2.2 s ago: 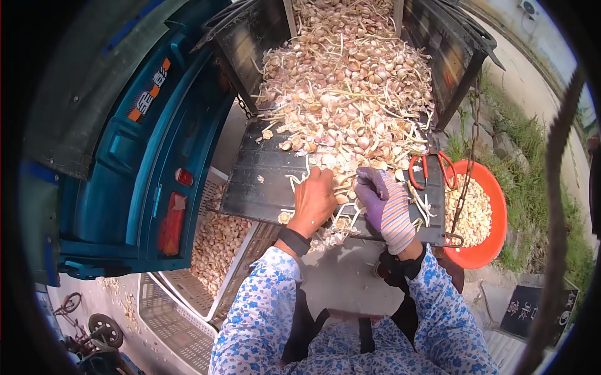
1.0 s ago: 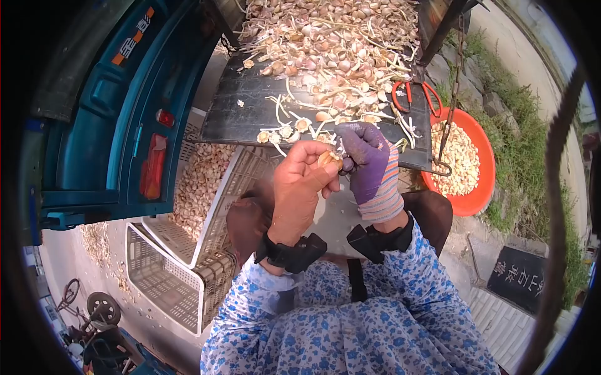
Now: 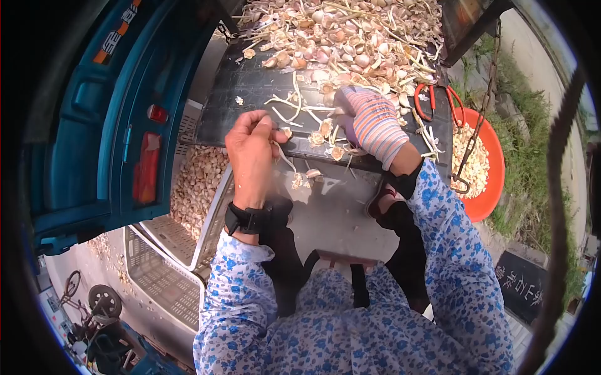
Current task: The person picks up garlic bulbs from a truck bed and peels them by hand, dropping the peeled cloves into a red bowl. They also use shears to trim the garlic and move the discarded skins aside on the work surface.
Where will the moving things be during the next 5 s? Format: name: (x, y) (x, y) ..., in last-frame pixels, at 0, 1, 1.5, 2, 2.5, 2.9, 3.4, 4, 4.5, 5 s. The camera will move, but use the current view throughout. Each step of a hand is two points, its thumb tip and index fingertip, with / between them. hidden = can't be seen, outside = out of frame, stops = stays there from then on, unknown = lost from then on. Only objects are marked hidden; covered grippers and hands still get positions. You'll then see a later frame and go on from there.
garlic clove: hidden hidden hidden hidden (289, 211) (324, 282) (271, 258) hidden hidden hidden
left hand: (268, 116)/(271, 115) (263, 189)/(264, 188) (280, 191)/(278, 191) (282, 189)/(279, 190) (282, 214)/(279, 210) (326, 289)/(326, 286) (276, 262)/(274, 259) (330, 130)/(327, 108) (330, 95)/(324, 96) (353, 160)/(355, 148)
right hand: (341, 118)/(341, 100) (357, 174)/(350, 152) (391, 158)/(382, 131) (389, 150)/(382, 128) (355, 172)/(353, 153) (331, 284)/(331, 268) (316, 239)/(313, 238) (365, 152)/(365, 138) (387, 118)/(388, 106) (370, 161)/(364, 150)

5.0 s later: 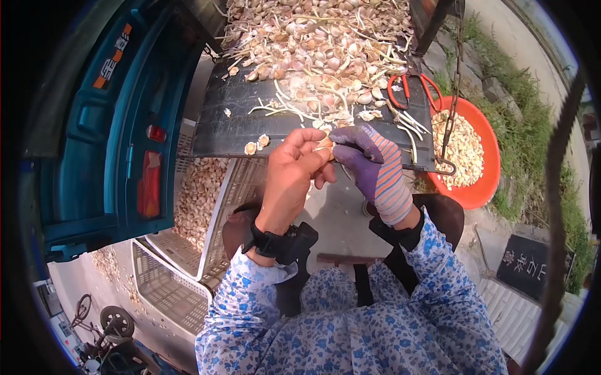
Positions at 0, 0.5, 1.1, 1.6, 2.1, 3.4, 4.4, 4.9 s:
garlic clove: (325, 148) (347, 173) (357, 176) (365, 203) (375, 225) (387, 249) hidden hidden
left hand: (325, 150)/(327, 140) (357, 182)/(358, 171) (349, 179)/(357, 174) (358, 193)/(362, 191) (372, 223)/(377, 216) (387, 255)/(387, 255) outside outside
right hand: (340, 148)/(335, 139) (361, 166)/(359, 160) (360, 189)/(360, 170) (362, 220)/(367, 200) (375, 241)/(376, 217) (382, 256)/(393, 241) (373, 346)/(378, 332) (330, 290)/(316, 269)

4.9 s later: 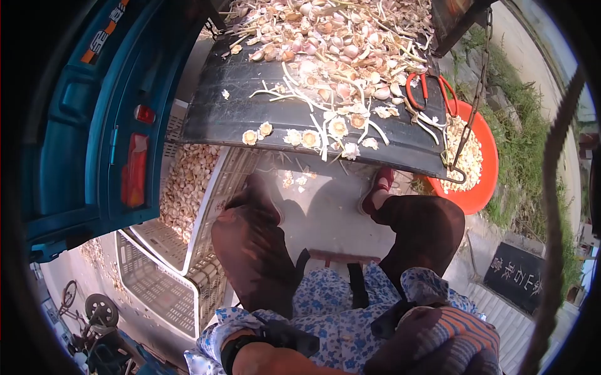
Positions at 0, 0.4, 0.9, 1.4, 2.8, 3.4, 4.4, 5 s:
garlic clove: hidden hidden hidden hidden hidden (348, 134) (355, 126) (368, 169)
left hand: outside (295, 236)/(283, 194) (181, 141)/(173, 136) (325, 93)/(328, 89) (314, 101)/(318, 90) (341, 118)/(340, 107) (358, 129)/(364, 119) (374, 187)/(381, 170)
right hand: (365, 327)/(361, 313) (367, 185)/(363, 147) (335, 163)/(336, 144) (357, 93)/(357, 81) (338, 102)/(339, 85) (355, 127)/(353, 113) (361, 128)/(357, 112) (373, 169)/(378, 154)

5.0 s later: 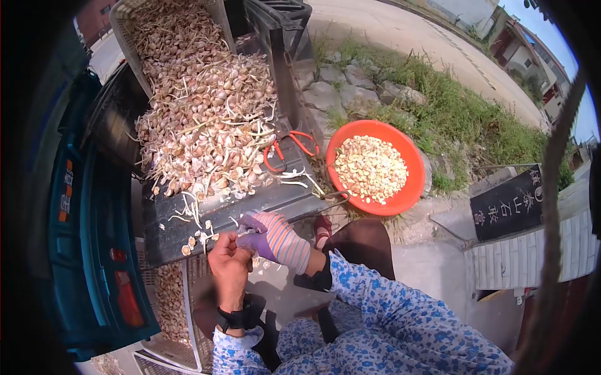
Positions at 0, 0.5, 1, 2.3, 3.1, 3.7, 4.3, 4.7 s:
garlic clove: (239, 240) (244, 245) (242, 254) hidden hidden hidden hidden hidden
garlic bulb piece with stem: hidden hidden hidden hidden (218, 200) (240, 227) (227, 228) (222, 242)
left hand: (247, 249)/(245, 237) (248, 244)/(248, 240) (231, 245)/(236, 239) (207, 191)/(203, 175) (222, 200)/(218, 193) (246, 227)/(244, 222) (231, 227)/(230, 218) (212, 227)/(218, 219)
right hand: (241, 239)/(244, 227) (246, 238)/(248, 235) (235, 237)/(238, 235) (237, 169)/(238, 160) (254, 187)/(252, 175) (240, 214)/(243, 214) (233, 217)/(232, 217) (221, 234)/(220, 228)

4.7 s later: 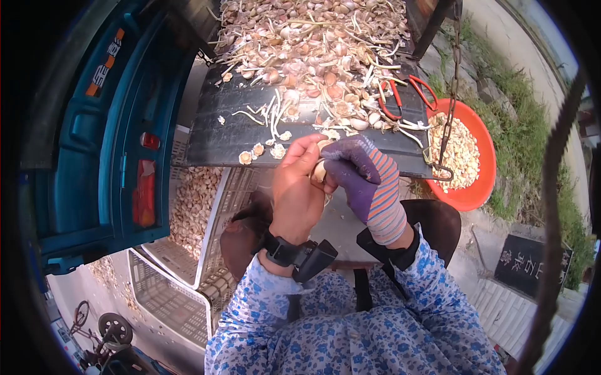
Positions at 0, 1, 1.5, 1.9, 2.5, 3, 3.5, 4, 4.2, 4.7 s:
garlic bulb piece with stem: (320, 171) (337, 245) (318, 242) (286, 223) hidden hidden hidden hidden hidden hidden
garlic clove: hidden hidden hidden hidden hidden hidden (290, 120) (305, 193) (308, 206) (305, 215)
left hand: (311, 145)/(321, 138) (336, 208)/(351, 199) (319, 215)/(335, 211) (285, 213)/(291, 190) (177, 190)/(178, 186) (293, 99)/(295, 93) (282, 116)/(288, 116) (303, 192)/(309, 192) (307, 206)/(310, 212) (297, 206)/(303, 211)
right hand: (332, 162)/(331, 152) (400, 223)/(403, 203) (330, 240)/(327, 219) (268, 142)/(266, 112) (292, 185)/(282, 166) (335, 150)/(337, 130) (342, 146)/(343, 128) (319, 206)/(313, 191) (322, 219)/(315, 200) (314, 238)/(321, 236)

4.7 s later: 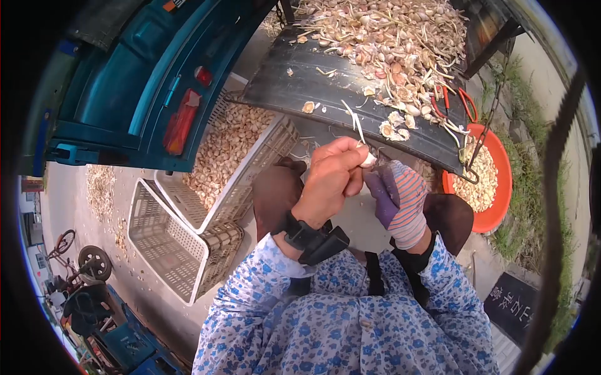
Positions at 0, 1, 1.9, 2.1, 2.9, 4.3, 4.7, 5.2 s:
garlic clove: hidden hidden (367, 114) (300, 153) hidden hidden hidden hidden
left hand: (363, 148)/(367, 155) (382, 87)/(388, 80) (364, 110)/(369, 107) (281, 151)/(308, 141) (200, 158)/(200, 145) (225, 130)/(222, 125) (233, 156)/(231, 151) (207, 167)/(210, 158)
right hand: (368, 183)/(374, 183) (413, 116)/(413, 104) (398, 116)/(389, 110) (358, 104)/(359, 91) (334, 104)/(331, 91) (325, 106)/(327, 98) (321, 106)/(318, 90) (330, 111)/(326, 97)

